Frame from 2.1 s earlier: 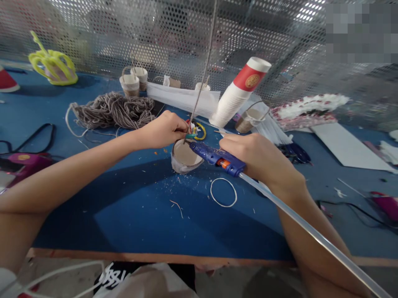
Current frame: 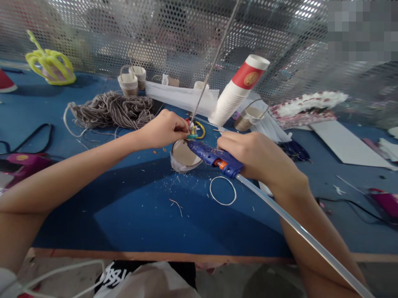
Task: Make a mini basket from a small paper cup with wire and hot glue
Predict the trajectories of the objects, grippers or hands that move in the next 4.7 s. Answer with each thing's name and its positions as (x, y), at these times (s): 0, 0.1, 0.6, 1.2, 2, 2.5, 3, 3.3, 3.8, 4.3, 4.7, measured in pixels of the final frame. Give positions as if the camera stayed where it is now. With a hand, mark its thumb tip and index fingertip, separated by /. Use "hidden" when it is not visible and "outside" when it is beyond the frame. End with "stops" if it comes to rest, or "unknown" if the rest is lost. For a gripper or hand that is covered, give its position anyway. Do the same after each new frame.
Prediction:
gray yarn-wrapped wire: (213, 68) (212, 68) (215, 68) (218, 67) (215, 67) (217, 66) (219, 67) (224, 67) (215, 68) stops

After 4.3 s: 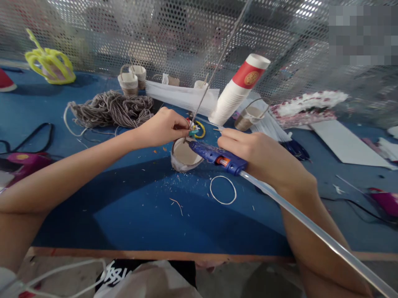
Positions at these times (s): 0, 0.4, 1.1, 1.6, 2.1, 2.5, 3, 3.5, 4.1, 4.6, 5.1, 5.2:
right hand: (228, 152)/(225, 159) (223, 149)/(222, 156) (224, 149)/(222, 154) (221, 153)/(228, 158) (212, 147)/(226, 155) (216, 146)/(224, 158) stops

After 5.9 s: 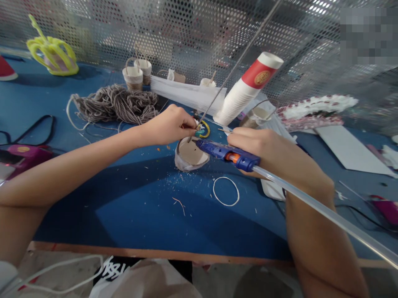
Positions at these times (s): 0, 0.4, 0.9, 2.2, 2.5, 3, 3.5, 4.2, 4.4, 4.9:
right hand: (229, 147)/(241, 157) (229, 147)/(239, 157) (228, 149)/(239, 160) (237, 149)/(239, 160) (246, 150)/(240, 158) (238, 149)/(240, 159) (246, 152)/(238, 159) (235, 151)/(236, 160) stops

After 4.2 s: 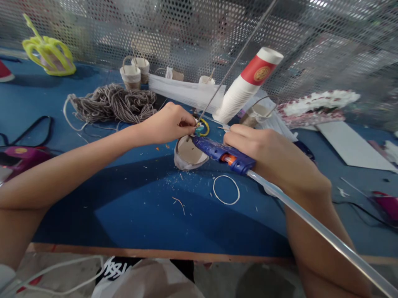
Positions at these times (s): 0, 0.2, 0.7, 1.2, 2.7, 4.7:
blue hot glue gun: (226, 155) (229, 155) (228, 154) (239, 154) (267, 153) (227, 150)
right hand: (234, 149)/(236, 158) (237, 149)/(236, 159) (235, 150)/(236, 159) (238, 155)/(249, 157) (250, 150)/(263, 156) (226, 158)/(229, 142)

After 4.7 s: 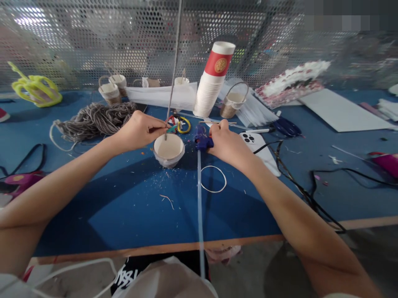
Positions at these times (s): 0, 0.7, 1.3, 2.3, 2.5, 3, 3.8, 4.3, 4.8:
gray yarn-wrapped wire: (175, 66) (175, 60) (175, 57) (176, 60) (179, 58) (180, 61) (182, 61) (184, 62) (179, 63)
left hand: (167, 129)/(163, 139) (166, 129)/(164, 137) (166, 127)/(162, 136) (166, 127)/(165, 136) (166, 128)/(166, 136) (166, 128)/(165, 137) (167, 128)/(166, 138) (168, 128)/(169, 136) (167, 128)/(170, 134)
right hand: (208, 148)/(209, 133) (207, 158)/(209, 136) (158, 165)/(172, 140) (159, 165)/(172, 145) stops

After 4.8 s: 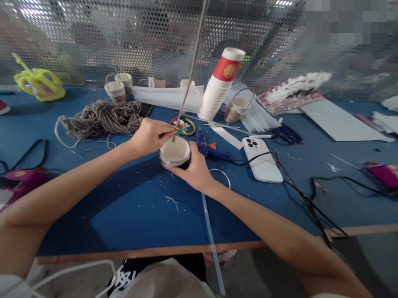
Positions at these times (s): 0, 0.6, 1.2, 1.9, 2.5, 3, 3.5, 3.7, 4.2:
gray yarn-wrapped wire: (193, 66) (193, 66) (194, 66) (195, 60) (211, 37) (211, 40) (198, 41) (202, 38) (199, 44)
right hand: (165, 167)/(179, 146) (166, 167)/(179, 147) (166, 167)/(179, 147) (169, 173)/(181, 136) unknown

